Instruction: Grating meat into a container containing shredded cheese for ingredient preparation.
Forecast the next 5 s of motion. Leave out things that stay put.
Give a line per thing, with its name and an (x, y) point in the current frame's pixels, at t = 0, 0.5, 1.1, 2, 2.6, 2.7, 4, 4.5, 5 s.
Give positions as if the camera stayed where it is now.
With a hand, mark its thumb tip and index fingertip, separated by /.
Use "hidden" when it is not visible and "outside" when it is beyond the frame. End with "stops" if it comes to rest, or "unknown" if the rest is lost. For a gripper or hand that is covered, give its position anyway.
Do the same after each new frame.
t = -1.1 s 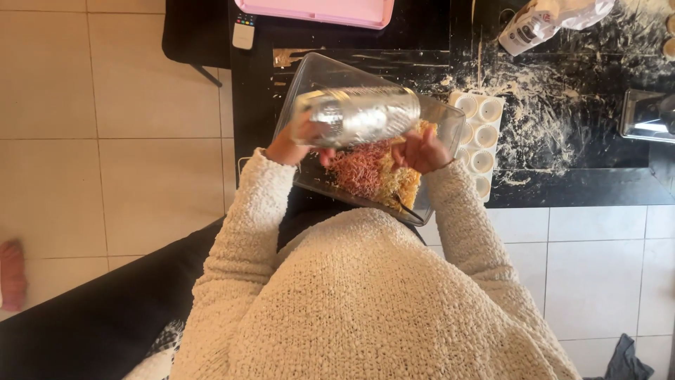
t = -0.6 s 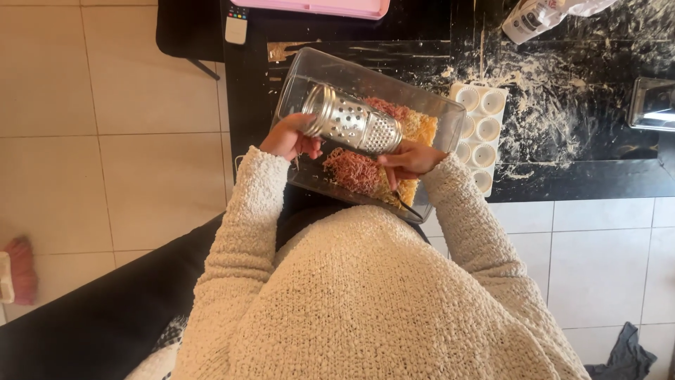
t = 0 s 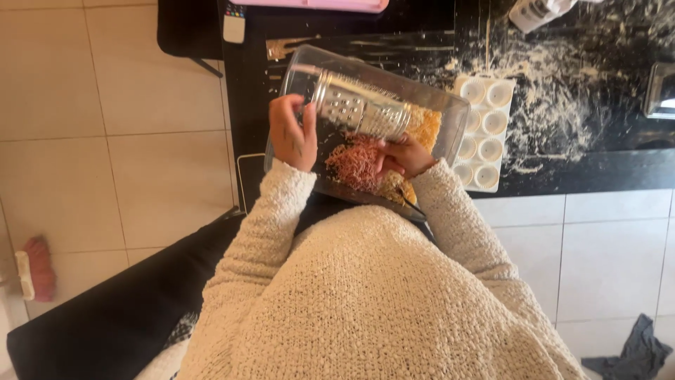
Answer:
metal cylindrical grater: (359, 110) (354, 121) (353, 120) (338, 114) (348, 125) (347, 124) (335, 111) (334, 112) outside
left hand: (311, 101)/(303, 105) (327, 89)/(320, 108) (318, 87)/(315, 110) (301, 79)/(303, 105) (315, 81)/(304, 109) (313, 80)/(302, 108) (301, 83)/(302, 104) (315, 86)/(309, 100) outside/(267, 15)
right hand: (381, 141)/(377, 156) (373, 165)/(387, 184) (389, 155)/(380, 142) (389, 137)/(384, 124) (376, 156)/(367, 143) (377, 157)/(375, 157) (368, 135)/(392, 97) (359, 143)/(368, 107) (383, 136)/(394, 103)

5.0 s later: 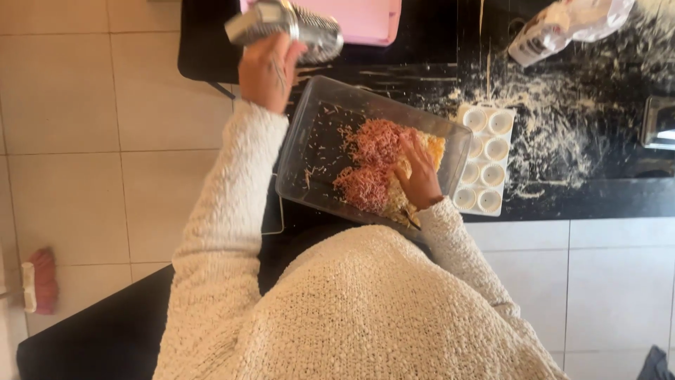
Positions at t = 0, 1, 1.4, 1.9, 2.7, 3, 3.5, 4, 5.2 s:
metal cylindrical grater: (295, 30) (297, 46) (298, 52) stops
small metal spoon: (411, 221) (414, 189) (411, 172) (418, 174) (409, 176) (407, 182) (407, 179) (406, 163) (404, 44)
right hand: (391, 166)/(402, 135) (423, 193)/(423, 196) (417, 175)/(413, 177) (424, 178)/(420, 176) (418, 182)/(415, 181) (417, 185)/(412, 182) (410, 180)/(416, 183) (414, 168)/(418, 167) (414, 58)/(413, 53)

